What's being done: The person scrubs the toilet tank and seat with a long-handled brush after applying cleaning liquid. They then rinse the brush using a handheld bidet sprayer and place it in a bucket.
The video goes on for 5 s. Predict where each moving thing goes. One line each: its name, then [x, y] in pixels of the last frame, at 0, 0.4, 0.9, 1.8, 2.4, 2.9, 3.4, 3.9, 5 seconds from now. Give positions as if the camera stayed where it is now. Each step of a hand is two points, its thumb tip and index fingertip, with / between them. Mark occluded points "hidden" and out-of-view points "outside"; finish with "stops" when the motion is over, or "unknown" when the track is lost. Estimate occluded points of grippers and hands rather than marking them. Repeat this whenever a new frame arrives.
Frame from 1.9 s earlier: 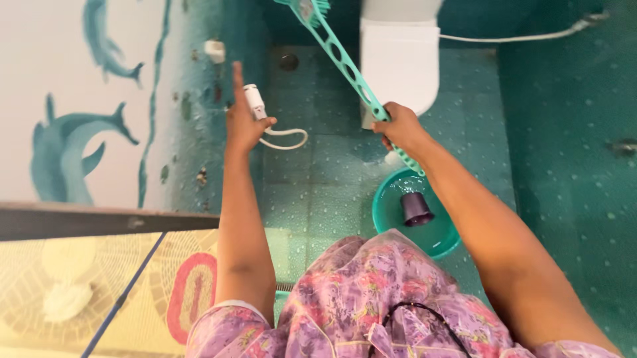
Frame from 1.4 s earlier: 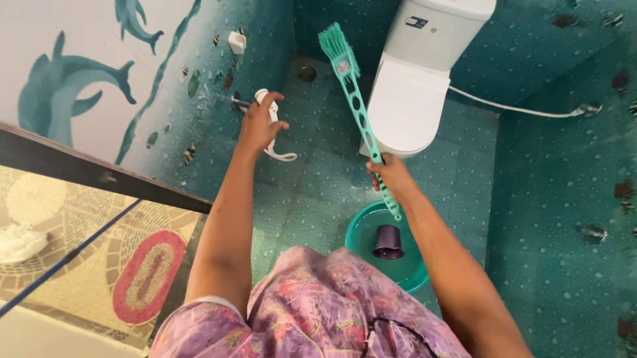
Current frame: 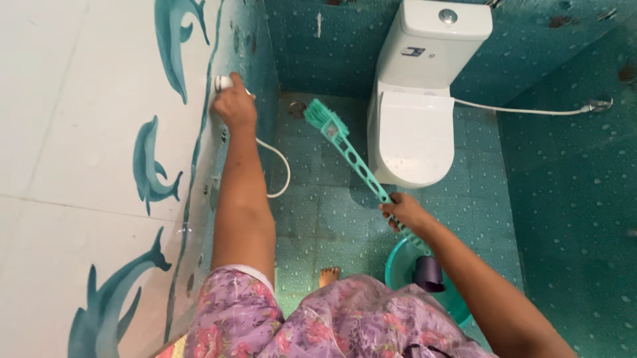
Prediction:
teal long-handled toilet brush: [360, 167] [346, 149] [371, 152] [593, 277] outside outside outside outside outside
white handheld bidet sprayer: [231, 86] [236, 101] [243, 121] hidden hidden hidden hidden hidden hidden
left hand: [252, 96]/[234, 80] [255, 99]/[243, 84] [345, 174]/[341, 182] [582, 301]/[560, 308] [610, 318]/[592, 318] [594, 295]/[580, 299] [568, 267]/[559, 272] [549, 250]/[542, 257] outside
right hand: [380, 206]/[383, 209] [370, 191]/[376, 195] [388, 197]/[389, 199] [563, 335]/[559, 319] outside outside outside outside outside

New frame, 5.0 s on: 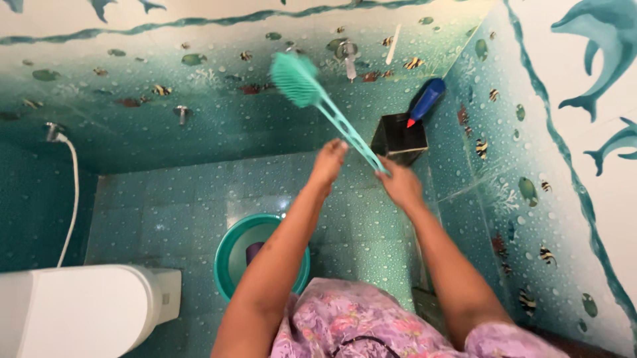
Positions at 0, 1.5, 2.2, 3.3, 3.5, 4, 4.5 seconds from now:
teal long-handled toilet brush: [346, 129] [355, 106] [354, 156] [328, 144] [337, 104] [343, 114] [356, 120]
left hand: [346, 144]/[341, 139] [357, 143]/[365, 147] [316, 167]/[329, 170] [339, 152]/[336, 161] [337, 113]/[339, 115] [334, 117]/[337, 114] [330, 128]/[337, 129]
right hand: [374, 170]/[375, 150] [374, 138]/[365, 116] [367, 183]/[364, 171] [334, 147]/[329, 156] [337, 110]/[336, 119] [337, 118]/[338, 124] [365, 154]/[366, 123]

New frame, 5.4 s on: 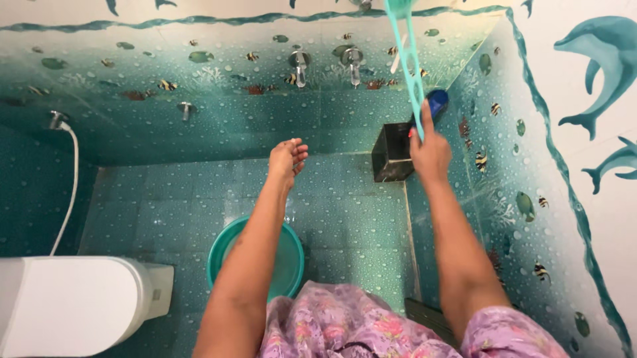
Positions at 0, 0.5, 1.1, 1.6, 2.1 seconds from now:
teal long-handled toilet brush: [413, 85] [370, 147] [351, 148] [337, 167] [381, 189]
left hand: [294, 143]/[300, 143] [284, 156]/[291, 156] [288, 154]/[295, 154] [256, 178]/[261, 175] [223, 227]/[227, 222]
right hand: [413, 134]/[426, 105] [376, 183]/[384, 161] [344, 159]/[346, 159] [335, 188]/[341, 170] [389, 222]/[392, 199]

